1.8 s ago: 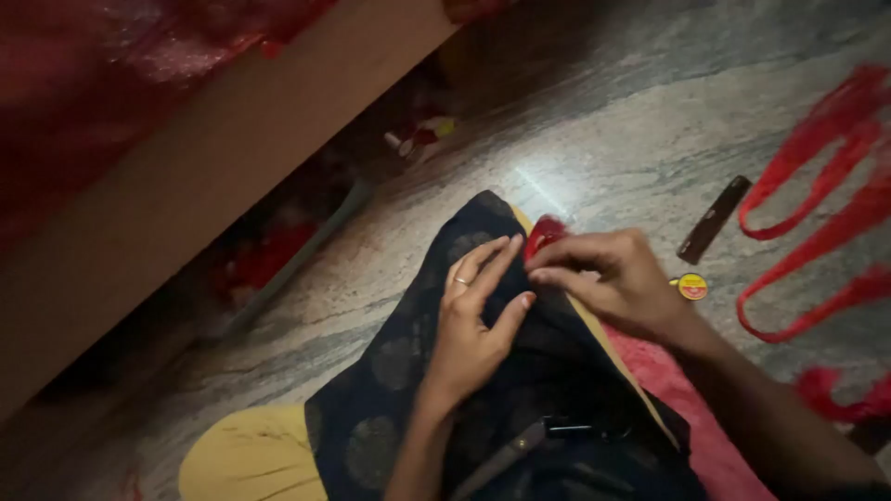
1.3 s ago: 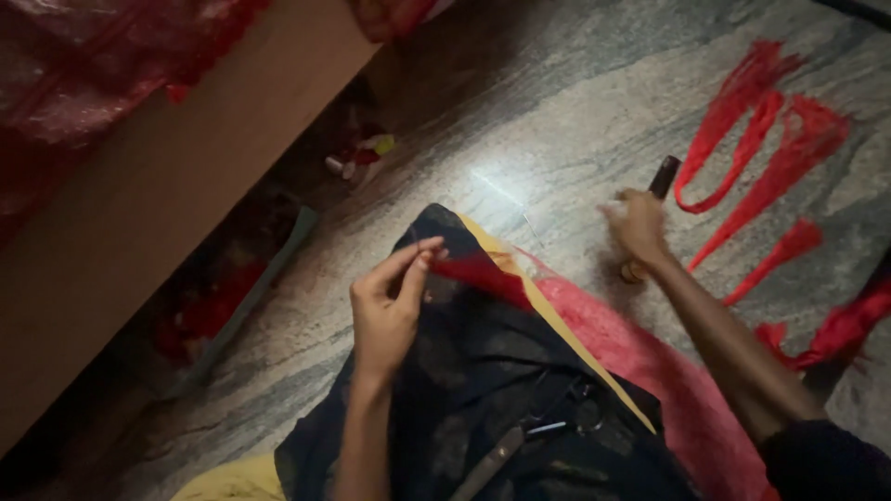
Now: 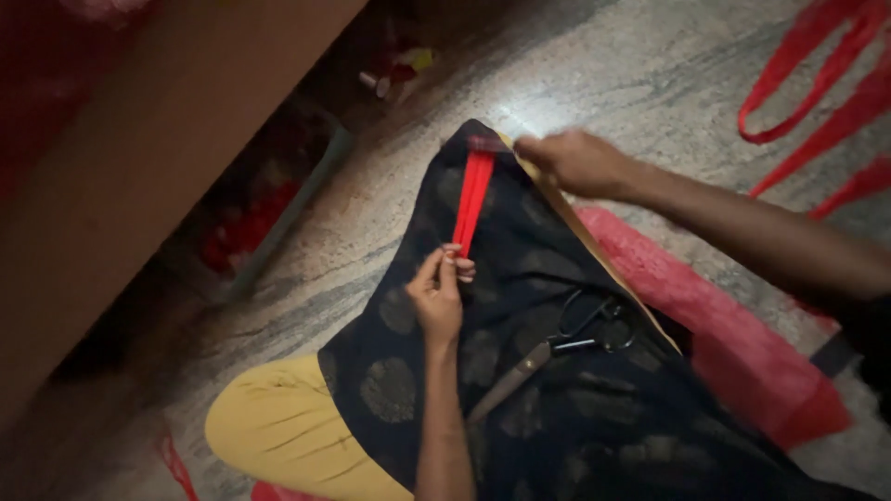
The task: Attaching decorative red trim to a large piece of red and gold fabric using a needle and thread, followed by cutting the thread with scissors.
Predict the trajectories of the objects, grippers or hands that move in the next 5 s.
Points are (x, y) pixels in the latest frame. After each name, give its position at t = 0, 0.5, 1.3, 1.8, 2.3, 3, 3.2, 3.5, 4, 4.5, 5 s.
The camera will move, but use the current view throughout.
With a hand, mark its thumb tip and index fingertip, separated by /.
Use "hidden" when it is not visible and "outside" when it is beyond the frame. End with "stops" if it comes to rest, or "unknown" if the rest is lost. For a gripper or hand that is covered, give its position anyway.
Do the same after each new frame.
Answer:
red thread bundle: (472, 202) (474, 189) (447, 180) (390, 123) (357, 40) (326, 86) (321, 82) (311, 73) (304, 67) (285, 65) (248, 37)
dark brown comb: (501, 146) (520, 116) (483, 86) hidden hidden hidden hidden hidden hidden hidden hidden
red and gold fabric: (56, 56) (56, 56) (56, 56) (56, 56) outside outside outside outside outside (118, 1) outside
left hand: (449, 250)/(459, 242) (448, 254)/(457, 247) (418, 239)/(430, 233) (338, 104)/(349, 94) outside (211, 17)/(229, 21) (211, 17)/(227, 18) (209, 16)/(224, 18) (204, 21)/(219, 20) (203, 28)/(222, 30) (177, 5)/(214, 13)
right hand: (534, 164)/(525, 156) (535, 140)/(522, 116) (521, 97)/(522, 113) (340, 80)/(334, 74) outside (284, 39)/(284, 46) (274, 33)/(274, 39) (253, 22)/(250, 25) (252, 25)/(243, 26) (235, 18)/(227, 25) outside

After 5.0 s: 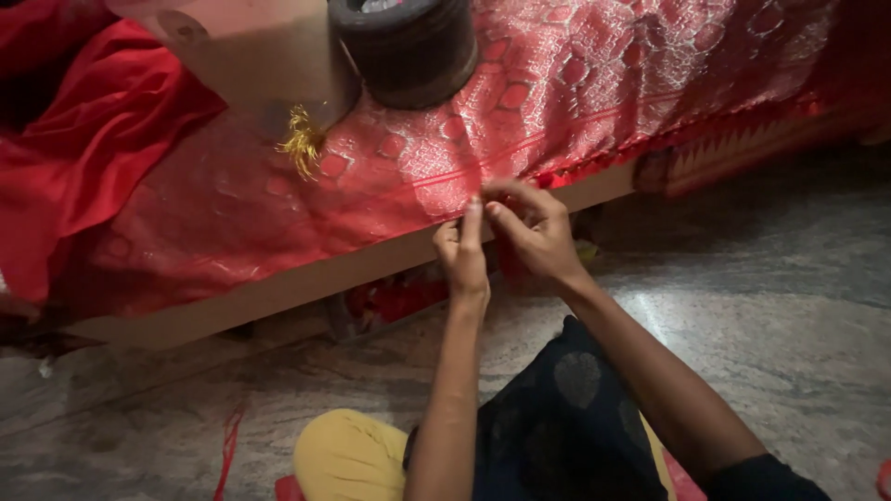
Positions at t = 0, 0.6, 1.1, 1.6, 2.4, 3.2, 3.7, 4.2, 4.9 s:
red thread bundle: (510, 259) (514, 271) (510, 238) (534, 247) (504, 133) (519, 259) (504, 245) (510, 248) (508, 234)
red and gold fabric: (425, 153) (425, 157) (448, 162) (443, 157) (443, 147) (451, 146) (444, 154) (455, 160) (454, 168)
left hand: (471, 204)/(488, 214) (471, 191)/(485, 227) (522, 222)/(518, 199) (507, 213)/(517, 207) (493, 217)/(503, 201) (490, 216)/(472, 224) (486, 222)/(478, 234) (502, 221)/(512, 229) (494, 214)/(505, 218)
right hand: (497, 206)/(500, 179) (494, 217)/(488, 215) (529, 196)/(527, 191) (517, 172)/(511, 171) outside/(521, 8) (555, 336)/(554, 342) (488, 207)/(484, 214) (510, 230)/(501, 244) (598, 466)/(591, 466)

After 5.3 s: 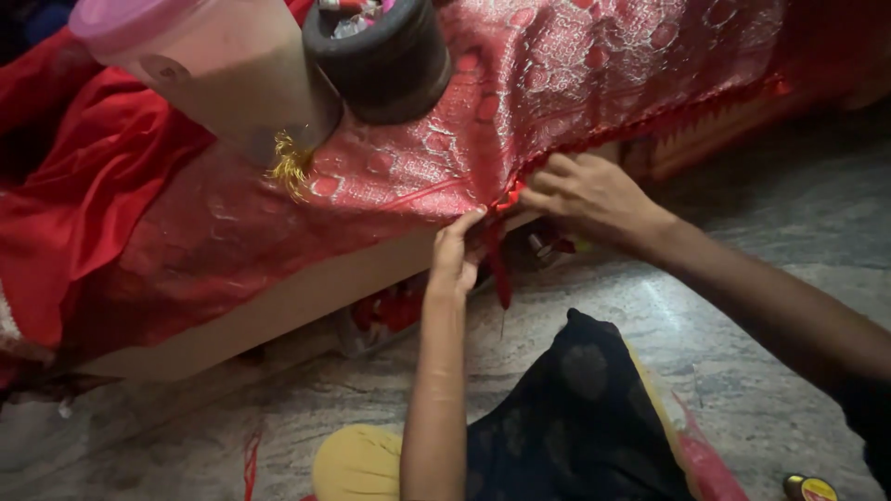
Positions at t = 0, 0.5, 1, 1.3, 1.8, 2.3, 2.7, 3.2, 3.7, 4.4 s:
red thread bundle: (497, 264) (501, 232) (495, 245) (495, 235) (507, 260) (496, 233) (504, 243) hidden hidden hidden
red and gold fabric: (415, 164) (415, 167) (417, 169) (412, 164) (409, 167) (419, 162) (426, 163) (422, 160) (438, 145) (425, 152)
gold thread strand: hidden hidden hidden hidden hidden hidden hidden hidden (322, 163) (413, 249)
left hand: (478, 212)/(485, 209) (482, 213)/(489, 209) (484, 214)/(491, 207) (484, 217)/(496, 216) (489, 234)/(500, 226) (484, 231)/(492, 234) (493, 218)/(503, 223) (494, 227)/(495, 223) (496, 232)/(491, 221) (490, 227)/(488, 226)
right hand: (553, 211)/(522, 193) (567, 236)/(557, 226) (562, 242)/(540, 235) (589, 332)/(583, 336) (492, 216)/(487, 228) (501, 233)/(492, 240) (505, 234)/(493, 240) (441, 195)/(441, 181) (339, 160)/(333, 166) (419, 242)/(416, 244)

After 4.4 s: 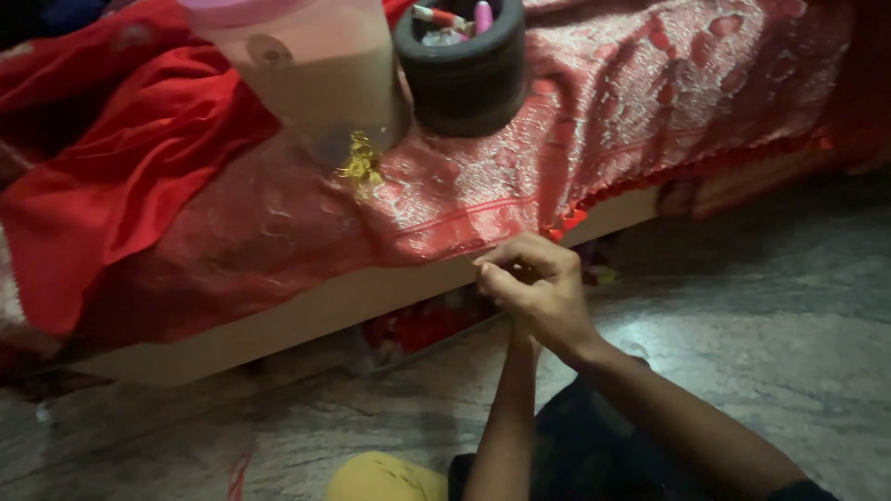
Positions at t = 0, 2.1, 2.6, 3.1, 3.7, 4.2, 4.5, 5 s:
red thread bundle: hidden (540, 271) (534, 253) (537, 253) (547, 293) (552, 281) (549, 274) (533, 263)
red and gold fabric: (473, 178) (470, 180) (459, 191) (462, 187) (471, 208) (465, 203) (473, 192) (457, 198)
gold thread strand: (482, 270) hidden hidden hidden (551, 269) (545, 254) (542, 256) (536, 260)
left hand: (531, 256)/(528, 255) (531, 247)/(525, 240) (528, 251)/(528, 245) (529, 251)/(524, 247) (542, 269)/(550, 265) (548, 268)/(546, 263) (547, 272)/(542, 267) (533, 266)/(538, 263)

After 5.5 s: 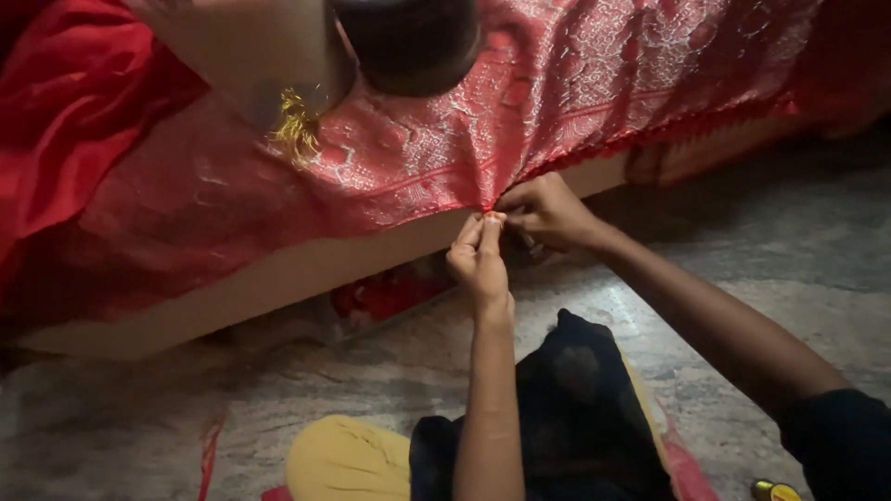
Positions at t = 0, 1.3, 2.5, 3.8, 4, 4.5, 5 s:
red thread bundle: (491, 216) (497, 215) (497, 209) (510, 230) (507, 216) (508, 213) (512, 222)
gold thread strand: (496, 213) (508, 213) (502, 211) (508, 211) (510, 211) (510, 207) (522, 205)
left hand: (493, 219)/(504, 217) (495, 215)/(503, 211) (500, 218)/(499, 212) (503, 215)/(505, 217) (515, 224)/(496, 214) (525, 220)/(498, 174) (523, 205)/(522, 165)
right hand: (505, 222)/(497, 216) (525, 217)/(516, 206) (511, 214)/(506, 207) (516, 203)/(510, 209) (513, 197)/(509, 205) stops

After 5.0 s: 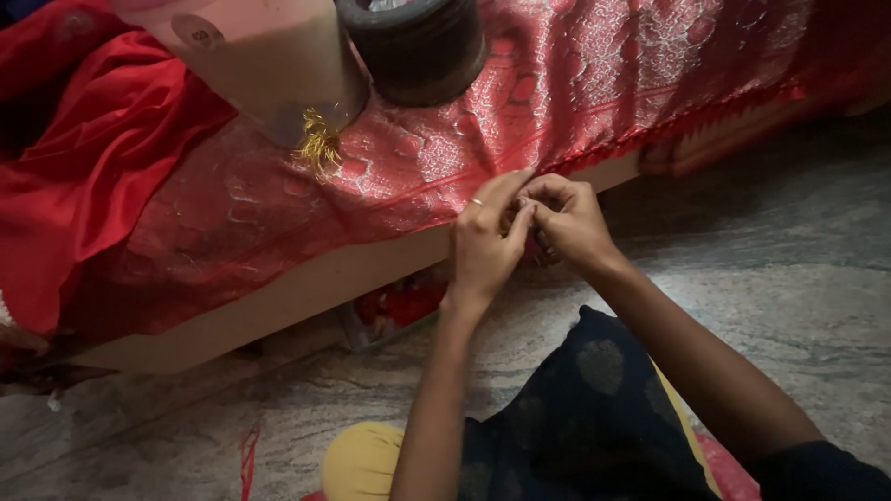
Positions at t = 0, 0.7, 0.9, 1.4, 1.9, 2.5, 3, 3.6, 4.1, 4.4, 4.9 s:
red thread bundle: (515, 220) (523, 233) stops
gold thread strand: (526, 203) (513, 206) (515, 212) (517, 201) (516, 206) (520, 208) (525, 201) (520, 197) (510, 194) (514, 195) (517, 195)
left hand: (527, 203)/(523, 165) (503, 207)/(498, 203) (504, 207)/(506, 203) (511, 212)/(508, 203) (510, 207)/(505, 205) (508, 200)/(511, 204) (519, 206)/(515, 203) (504, 203)/(504, 203) (491, 201)/(487, 203) (505, 197)/(526, 202) (510, 198)/(515, 217)
right hand: (522, 195)/(519, 202) (534, 196)/(529, 200) (522, 221)/(525, 222) (531, 206)/(525, 193) (527, 213)/(523, 198) (533, 211)/(533, 212) (539, 203)/(536, 189) (544, 197)/(539, 190) (540, 196)/(542, 192) (545, 183)/(538, 180) (533, 188)/(532, 188)

